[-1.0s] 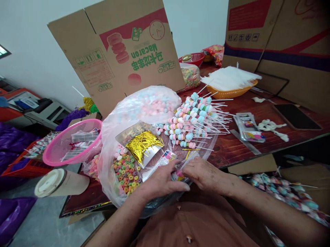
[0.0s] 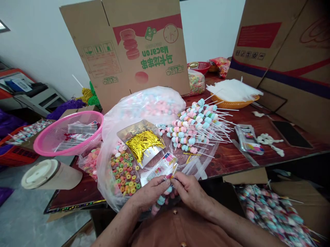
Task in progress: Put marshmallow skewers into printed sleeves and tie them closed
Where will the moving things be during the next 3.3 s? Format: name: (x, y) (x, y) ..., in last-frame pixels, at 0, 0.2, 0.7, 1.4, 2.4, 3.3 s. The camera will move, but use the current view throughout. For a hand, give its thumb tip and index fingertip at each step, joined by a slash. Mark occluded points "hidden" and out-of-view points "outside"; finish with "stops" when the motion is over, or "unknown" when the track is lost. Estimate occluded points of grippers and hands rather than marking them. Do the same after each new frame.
pastel marshmallow skewer: (162, 198) (161, 199) (160, 202) (159, 189) (163, 196) (161, 198)
printed clear plastic sleeve: (164, 194) (163, 196) (162, 201) (160, 186) (164, 194) (163, 194)
gold twist tie: hidden hidden hidden (189, 157) (166, 173) (172, 177)
left hand: (174, 180)/(174, 187) (177, 185)/(176, 189) (183, 190)/(177, 197) (166, 167)/(168, 174) (168, 176)/(172, 181) (171, 178)/(171, 163)
right hand: (170, 178)/(174, 186) (176, 166)/(181, 176) (179, 188)/(175, 187) (193, 152)/(189, 154) (169, 175)/(167, 154) (173, 180)/(175, 187)

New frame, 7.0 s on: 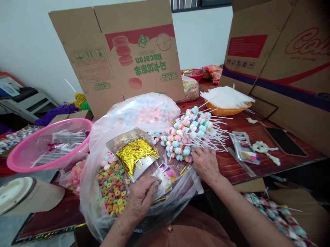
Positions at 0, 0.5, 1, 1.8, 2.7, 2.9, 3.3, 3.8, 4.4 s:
pastel marshmallow skewer: (180, 157) (196, 176) (187, 188) (172, 199) (166, 198) (161, 201) (150, 207) (154, 227) hidden
printed clear plastic sleeve: (160, 180) (160, 182) (172, 194) (165, 202) (168, 196) (164, 199) (152, 198) (160, 216) hidden
left hand: (156, 184)/(161, 181) (154, 185)/(159, 182) (169, 196)/(171, 184) (169, 219)/(163, 205) (179, 205)/(176, 189) (164, 209)/(163, 207) (160, 196)/(160, 204) (172, 208)/(167, 220) (163, 207)/(165, 208)
right hand: (196, 155)/(194, 156) (222, 178)/(213, 176) (216, 185)/(207, 185) (195, 193)/(198, 201) (180, 196)/(185, 201) (182, 188)/(185, 194) (166, 187)/(164, 184) (174, 177)/(175, 189) (169, 209)/(173, 215)

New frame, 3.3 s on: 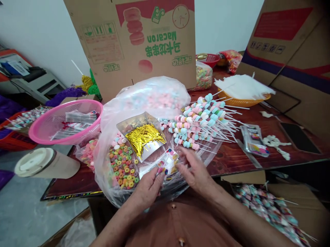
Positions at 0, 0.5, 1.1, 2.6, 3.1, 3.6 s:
pastel marshmallow skewer: (157, 183) (161, 198) hidden (159, 185) (159, 186) (159, 196)
printed clear plastic sleeve: (159, 175) (167, 190) hidden (160, 183) (161, 184) (160, 193)
gold twist tie: hidden hidden hidden (174, 161) (168, 166) (169, 174)
left hand: (167, 174)/(166, 181) (178, 185)/(173, 195) (169, 184)/(171, 185) (169, 164)/(168, 167) (167, 167)/(168, 172) (170, 177)/(173, 163)
right hand: (174, 166)/(171, 164) (182, 158)/(182, 169) (175, 186)/(178, 191) (179, 167)/(170, 165) (169, 170)/(171, 150) (169, 179)/(170, 180)

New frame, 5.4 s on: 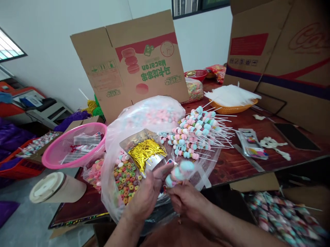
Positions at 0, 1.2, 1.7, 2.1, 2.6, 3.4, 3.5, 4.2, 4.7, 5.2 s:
pastel marshmallow skewer: (186, 154) (186, 154) (186, 154) (186, 154) (186, 154) (186, 154) (186, 154) (196, 163) (194, 176) (192, 186)
printed clear plastic sleeve: hidden (172, 170) (168, 174) (168, 173) (172, 177) (174, 181) (174, 180) (170, 175) (176, 182) (183, 193)
left hand: (150, 166)/(171, 166) (168, 175)/(165, 170) (164, 175)/(166, 173) (168, 178)/(168, 177) (177, 182)/(173, 186) (178, 185)/(178, 185) (179, 185)/(178, 186) (160, 183)/(166, 177) (175, 186)/(175, 177) (193, 211)/(182, 201)

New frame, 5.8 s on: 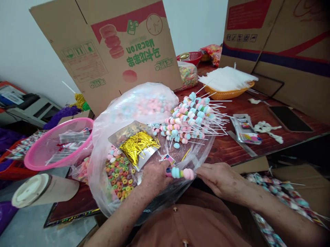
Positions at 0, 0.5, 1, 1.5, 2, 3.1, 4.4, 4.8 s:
pastel marshmallow skewer: (178, 173) (175, 173) (168, 180) (162, 180) (159, 196) (153, 204) (128, 196) (138, 206)
printed clear plastic sleeve: (168, 172) (166, 176) (169, 179) (165, 177) (163, 192) (156, 198) (131, 192) (141, 199)
gold twist tie: hidden hidden hidden hidden hidden hidden (141, 152) (132, 176)
left hand: (173, 177)/(170, 170) (170, 193)/(168, 174) (181, 195)/(175, 185) (170, 194)/(168, 176) (175, 184)/(176, 189) (164, 180)/(163, 187) (126, 178)/(130, 178) (138, 180)/(142, 185)
right hand: (201, 176)/(199, 181) (198, 173)/(195, 177) (192, 170)/(191, 175) (188, 168)/(192, 174) (181, 171)/(187, 178) (165, 174)/(158, 172) (143, 152)/(146, 156) (134, 179)/(143, 183)

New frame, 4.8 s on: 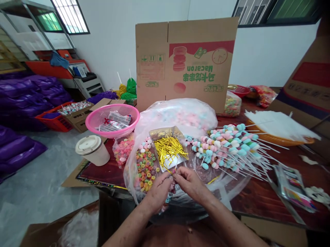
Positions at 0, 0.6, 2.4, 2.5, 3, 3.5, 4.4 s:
pastel marshmallow skewer: (166, 200) (172, 208) outside hidden hidden hidden hidden
printed clear plastic sleeve: (167, 197) (173, 204) outside hidden hidden hidden hidden
gold twist tie: (170, 172) (179, 185) hidden hidden hidden hidden hidden
printed clear plastic sleeve: hidden hidden (187, 177) (189, 178) (191, 180) (188, 177) (179, 181)
left hand: (175, 177)/(176, 183) (179, 187)/(180, 183) (183, 171)/(183, 172) (185, 171)/(188, 172) (191, 181)/(187, 183) (183, 176)/(183, 181) (174, 172)/(178, 173)
right hand: (172, 175)/(177, 182) (179, 191)/(177, 197) outside (275, 225)/(268, 218) (195, 179)/(196, 184) (214, 153)/(214, 163) (247, 178)/(240, 176)

